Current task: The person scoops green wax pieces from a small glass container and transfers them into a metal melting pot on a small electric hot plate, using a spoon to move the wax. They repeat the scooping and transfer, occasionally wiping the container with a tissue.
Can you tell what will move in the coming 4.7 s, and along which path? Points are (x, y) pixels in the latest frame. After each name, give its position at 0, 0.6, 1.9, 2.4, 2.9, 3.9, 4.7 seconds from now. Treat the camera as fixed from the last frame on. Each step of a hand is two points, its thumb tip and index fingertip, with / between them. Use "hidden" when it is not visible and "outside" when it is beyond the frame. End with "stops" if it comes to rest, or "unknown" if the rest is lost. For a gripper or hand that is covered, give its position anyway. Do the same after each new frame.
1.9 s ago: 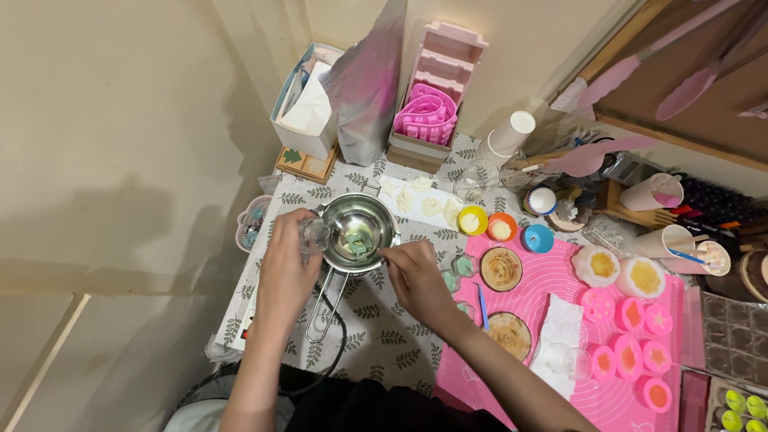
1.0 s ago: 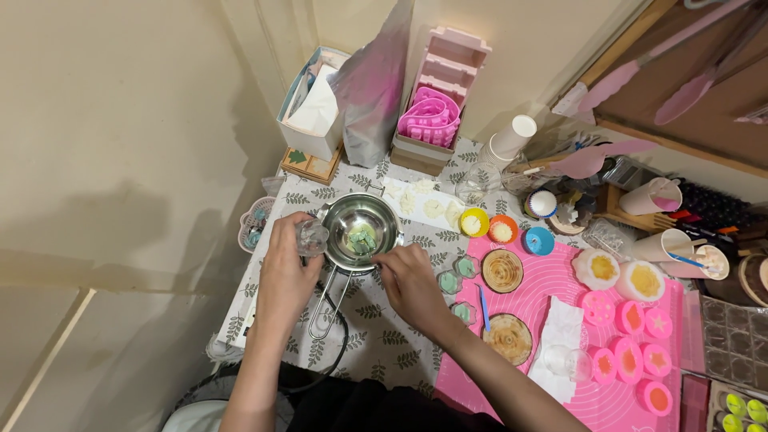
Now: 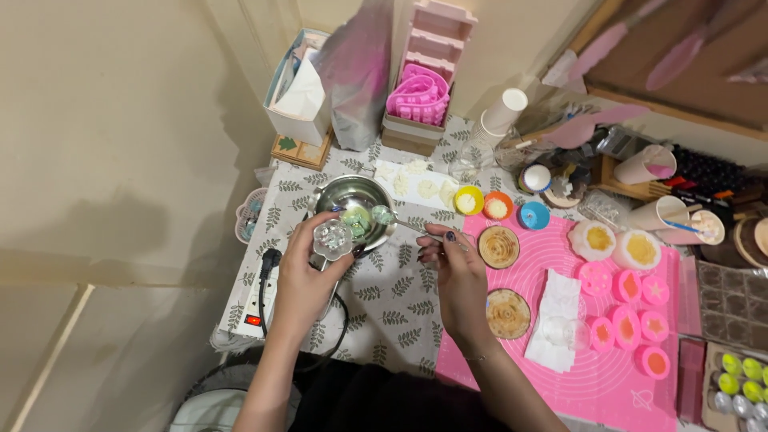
small clear flower-shaped glass: (332, 239) (418, 302) hidden (436, 293) stops
small flower-shaped glass for green wax: (451, 258) (451, 258) (454, 257) (444, 290) (421, 294) (405, 273) (410, 283)
small metal spoon: (406, 224) (538, 271) (545, 302) (499, 298) (445, 295) (419, 266) (418, 272)
left hand: (351, 258)/(335, 215) (420, 319)/(417, 285) (449, 267)/(436, 241) (443, 297)/(429, 267) (429, 300)/(416, 274) (422, 279)/(400, 254) (421, 297)/(408, 259)
right hand: (449, 239)/(430, 229) (587, 295)/(561, 281) (557, 328)/(547, 324) (511, 310)/(499, 311) (465, 320)/(460, 303) (454, 281)/(435, 259) (443, 287)/(427, 272)

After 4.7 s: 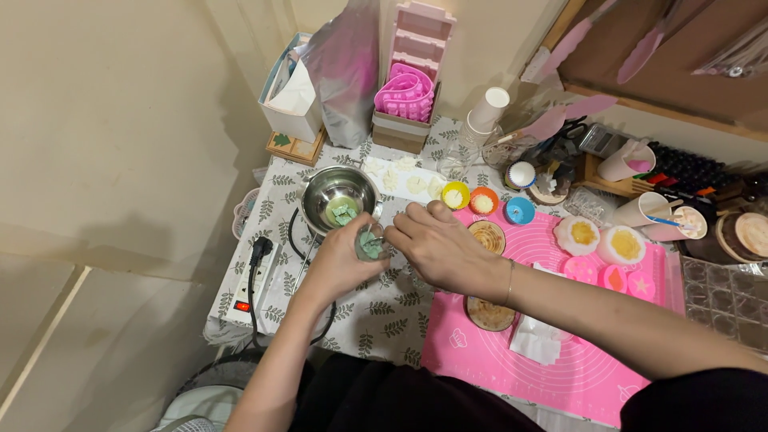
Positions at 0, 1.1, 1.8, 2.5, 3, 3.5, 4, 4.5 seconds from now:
small flower-shaped glass for green wax: (371, 244) (344, 221) (368, 249) (381, 264) (339, 234) (300, 211) (307, 199) (314, 212)
small metal spoon: (383, 239) (359, 209) (388, 242) (403, 250) (352, 228) (286, 191) (318, 166) (332, 172)
left hand: (388, 265)/(376, 230) (365, 235)/(351, 209) (388, 271)/(374, 251) (398, 288)/(385, 255) (359, 246)/(343, 220) (324, 229)/(316, 213) (266, 153)/(325, 197) (285, 168)/(332, 210)
right hand: (407, 253)/(392, 238) (387, 214)/(365, 195) (417, 248)/(403, 240) (421, 249)/(410, 251) (388, 245)/(365, 219) (292, 178)/(292, 186) (328, 97)/(315, 122) (339, 121)/(328, 144)

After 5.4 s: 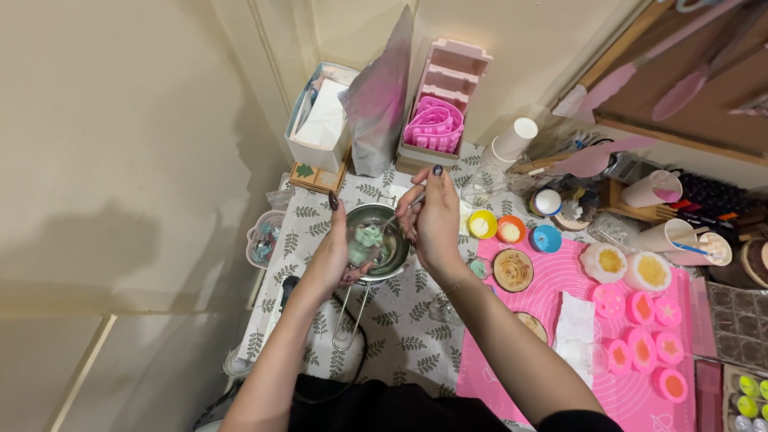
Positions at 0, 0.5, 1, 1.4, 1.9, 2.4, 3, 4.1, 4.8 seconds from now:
small flower-shaped glass for green wax: (365, 247) (337, 248) (344, 239) (356, 242) (347, 237) (343, 230) (351, 233) (342, 246) (335, 236)
small metal spoon: (396, 216) (395, 233) (425, 230) (370, 241) (373, 246) (371, 241) (371, 245) (376, 241) (361, 241)
left hand: (335, 203)/(372, 252) (357, 271)/(340, 230) (359, 254)/(342, 222) (374, 251)/(349, 225) (367, 244)/(344, 222) (365, 239)/(342, 212) (379, 246)/(361, 218) (361, 268)/(357, 238) (352, 251)/(342, 218)
right hand: (439, 170)/(418, 178) (408, 230)/(394, 232) (465, 227)/(440, 229) (383, 242)/(371, 239) (408, 253)/(385, 252) (390, 248)/(382, 243) (394, 279)/(382, 258) (402, 226)/(383, 241) (399, 259)/(387, 249)

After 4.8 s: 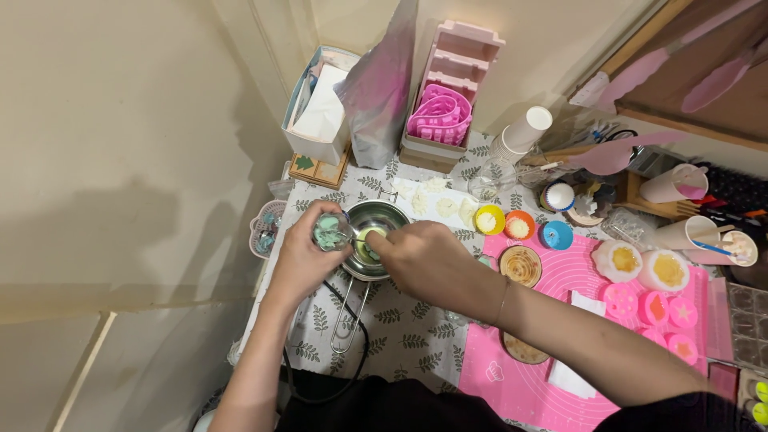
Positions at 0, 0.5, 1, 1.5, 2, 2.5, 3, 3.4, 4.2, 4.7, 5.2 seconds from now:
small flower-shaped glass for green wax: (331, 232) (340, 235) (346, 243) (339, 231) (331, 232) (317, 240) (328, 242) (338, 243) (341, 232) (344, 218) (350, 225)
small metal spoon: (356, 239) (360, 244) (362, 238) (362, 230) (392, 216) (400, 242) (409, 241) (359, 252) (362, 240) (371, 223) (375, 233)
left hand: (349, 247)/(339, 213) (362, 248)/(347, 220) (368, 261)/(356, 228) (360, 246)/(348, 214) (351, 247)/(335, 216) (337, 252)/(316, 220) (348, 258)/(334, 224) (356, 251)/(337, 224) (361, 244)/(349, 220) (363, 231)/(351, 205) (367, 245)/(358, 216)
right hand: (397, 258)/(384, 248) (385, 254)/(374, 236) (375, 249)/(377, 247) (378, 237)/(371, 221) (406, 224)/(398, 221) (414, 259)/(405, 241) (423, 247)/(419, 241) (374, 268)/(376, 267) (375, 249)/(369, 250) (388, 233)/(384, 232) (387, 240)/(380, 251)

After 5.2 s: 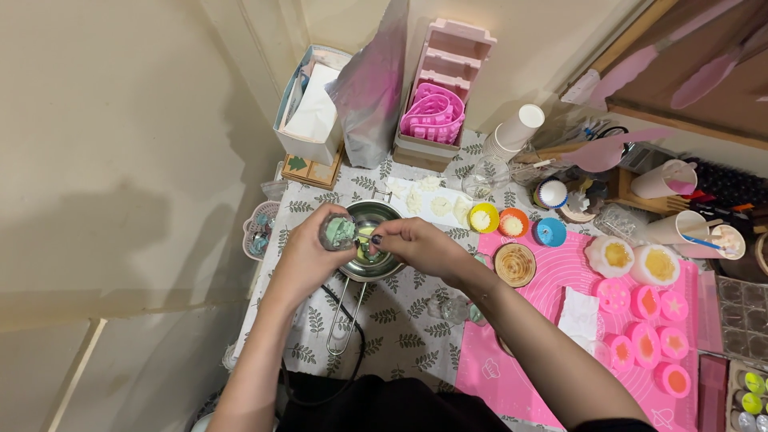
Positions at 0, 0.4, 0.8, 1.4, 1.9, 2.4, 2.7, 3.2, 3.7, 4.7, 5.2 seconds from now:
small flower-shaped glass for green wax: (338, 232) (322, 233) (308, 239) (326, 237) (329, 233) (334, 232) (334, 232) (329, 219) (335, 223) (338, 222) (338, 235)
small metal spoon: (364, 239) (377, 230) (379, 252) (368, 251) (354, 242) (350, 239) (349, 235) (354, 228) (360, 209) (369, 225) (387, 249)
left hand: (356, 251)/(346, 222) (338, 251)/(326, 220) (329, 255)/(311, 219) (344, 252)/(326, 221) (351, 246)/(320, 214) (354, 247)/(332, 210) (350, 244)/(331, 212) (345, 232)/(322, 199) (347, 240)/(337, 202) (335, 241)/(331, 199) (355, 247)/(322, 218)
right hand: (376, 245)/(370, 257) (391, 238)/(383, 251) (397, 262)/(392, 258) (384, 264)/(384, 256) (371, 258)/(372, 252) (358, 239)/(357, 259) (356, 240)/(349, 256) (368, 237)/(357, 253) (379, 236)/(375, 228) (385, 234)/(378, 227) (402, 255)/(400, 251)

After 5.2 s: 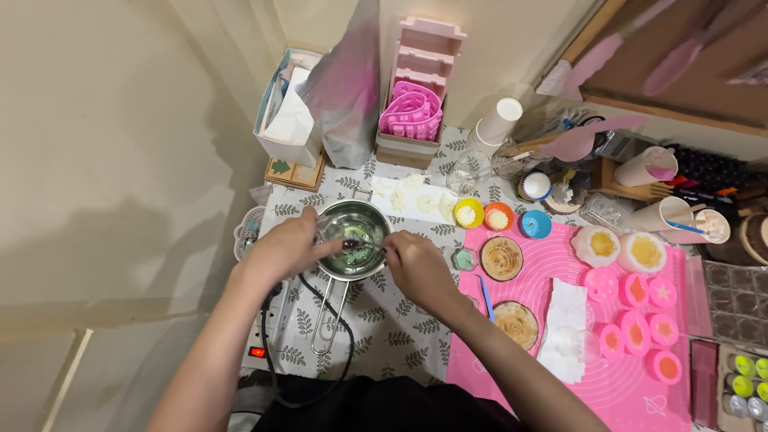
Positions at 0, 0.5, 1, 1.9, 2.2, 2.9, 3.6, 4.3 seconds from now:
small flower-shaped glass for green wax: (324, 235) (330, 233) (321, 240) (330, 237) (331, 236) (328, 240) (302, 256) (326, 250)
small metal spoon: (373, 246) (385, 229) (385, 229) (370, 238) (366, 240) (372, 240) (387, 251) (374, 251)
left hand: (342, 246)/(308, 219) (329, 209)/(309, 248) (319, 222)/(318, 257) (333, 210)/(345, 227) (334, 210)/(343, 251) (331, 216)/(338, 255) (311, 285)/(304, 235) (339, 269)/(317, 232)
right hand: (388, 251)/(387, 247) (401, 232)/(399, 230) (402, 236)/(397, 229) (388, 243)/(380, 249) (381, 245)/(373, 251) (392, 245)/(384, 255) (385, 272)/(387, 264) (394, 274)/(387, 276)

